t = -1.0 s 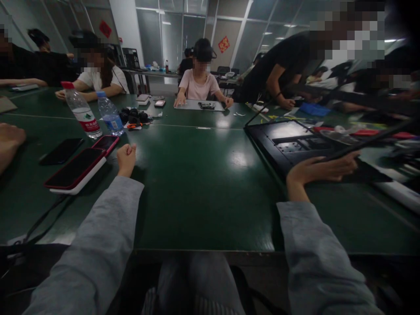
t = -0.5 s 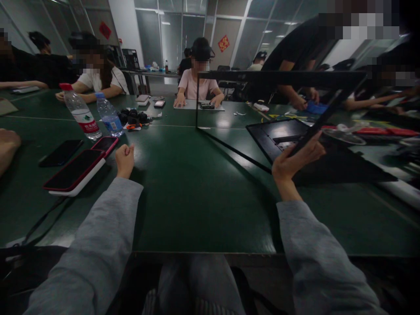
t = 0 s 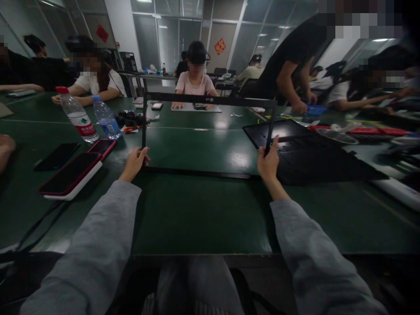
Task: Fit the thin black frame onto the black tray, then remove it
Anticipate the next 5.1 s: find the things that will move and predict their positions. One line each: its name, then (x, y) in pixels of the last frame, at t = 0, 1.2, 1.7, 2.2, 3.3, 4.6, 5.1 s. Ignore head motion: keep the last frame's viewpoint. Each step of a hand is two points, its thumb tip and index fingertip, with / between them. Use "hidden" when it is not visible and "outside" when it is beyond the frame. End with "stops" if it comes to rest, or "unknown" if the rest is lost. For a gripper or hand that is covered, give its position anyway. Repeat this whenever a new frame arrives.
thin black rectangular frame: (207, 137) (193, 154) (193, 154) (193, 156) (201, 154) (203, 136) (198, 110)
black plastic tray: (300, 152) (300, 152) (300, 152) (300, 152) (300, 152) (301, 151) (264, 149)
left hand: (148, 147)/(148, 151) (145, 159)/(143, 160) (145, 159)/(142, 160) (145, 159)/(142, 160) (171, 169)/(166, 155) (169, 160)/(163, 158) (160, 150)/(154, 150)

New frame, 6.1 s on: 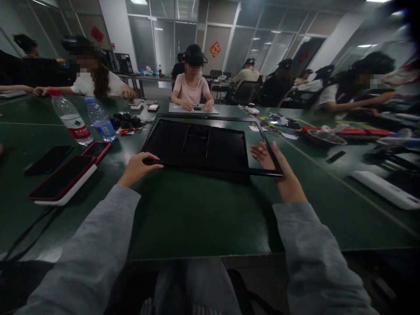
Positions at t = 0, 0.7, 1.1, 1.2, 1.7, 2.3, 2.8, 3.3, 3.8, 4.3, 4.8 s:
thin black rectangular frame: (207, 143) (198, 148) (198, 149) (197, 149) (196, 150) (195, 151) (195, 151) (196, 151) (193, 151) stops
left hand: (163, 166)/(157, 161) (159, 163)/(155, 159) (153, 154)/(148, 149) unknown
right hand: (267, 144)/(259, 146) (245, 156)/(248, 145) (244, 157)/(246, 148) (243, 157)/(247, 149) (246, 158)/(248, 153) (246, 157)/(247, 152) (246, 159)/(247, 153) (246, 158)/(247, 153) (246, 157)/(246, 151) (244, 156)/(249, 148) (243, 157)/(244, 149)

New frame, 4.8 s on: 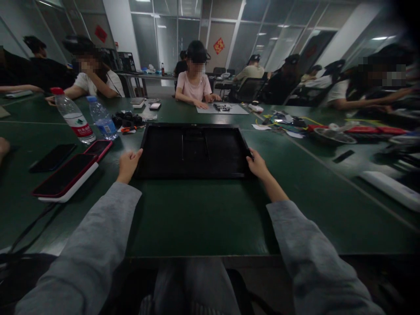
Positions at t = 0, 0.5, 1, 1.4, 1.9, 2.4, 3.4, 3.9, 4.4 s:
thin black rectangular frame: (194, 151) (192, 150) (193, 151) (193, 150) (193, 151) (196, 153) (255, 143) hidden hidden
black plastic tray: (194, 151) (192, 150) (193, 151) (193, 150) (193, 151) (196, 153) (255, 143) (274, 146) (298, 149)
left hand: (141, 151)/(132, 160) (143, 154)/(133, 160) (143, 154)/(131, 161) (143, 154)/(131, 160) (143, 154)/(131, 161) (143, 153)/(131, 161) (143, 153)/(130, 161) (131, 141)/(130, 151) (121, 146)/(121, 146)
right hand: (245, 156)/(246, 148) (243, 158)/(245, 150) (241, 158)/(244, 150) (241, 158)/(244, 150) (241, 158)/(244, 150) (244, 159)/(245, 149) (272, 155)/(274, 146) unknown

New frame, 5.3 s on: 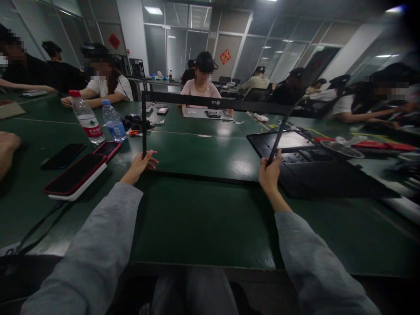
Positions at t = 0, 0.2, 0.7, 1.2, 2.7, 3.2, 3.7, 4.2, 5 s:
thin black rectangular frame: (210, 138) (198, 154) (197, 155) (196, 160) (197, 153) (201, 121) (203, 121) (210, 150) (207, 153)
black plastic tray: (306, 162) (306, 162) (306, 162) (306, 162) hidden hidden (233, 152) (205, 153) (207, 154)
left hand: (155, 150)/(155, 153) (149, 155)/(147, 155) (148, 159)/(148, 161) (149, 163)/(147, 161) (164, 170)/(156, 168) (159, 157)/(152, 159) (157, 157)/(150, 158) (167, 169)/(160, 164) (164, 160)/(157, 151)
right hand: (263, 159)/(273, 151) (247, 166)/(251, 160) (248, 168)/(247, 159) (247, 169)/(245, 162) unknown

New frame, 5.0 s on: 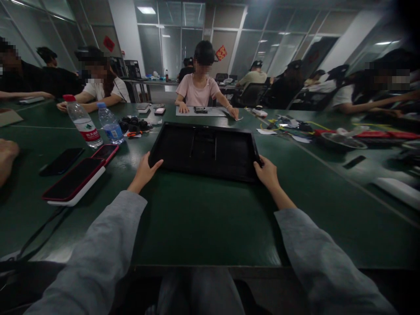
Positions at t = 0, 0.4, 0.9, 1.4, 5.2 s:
thin black rectangular frame: (205, 151) (195, 155) (196, 155) (196, 159) (201, 146)
black plastic tray: (205, 152) (195, 155) (196, 155) (196, 159) (311, 158)
left hand: (163, 160)/(155, 153) (148, 160)/(142, 160) (147, 159)/(143, 162) (138, 155)/(136, 166) (150, 155)/(147, 159)
right hand: (255, 162)/(253, 156) (248, 164)/(247, 155) (246, 163)/(248, 155) (249, 164)/(251, 156) (253, 158)/(261, 147)

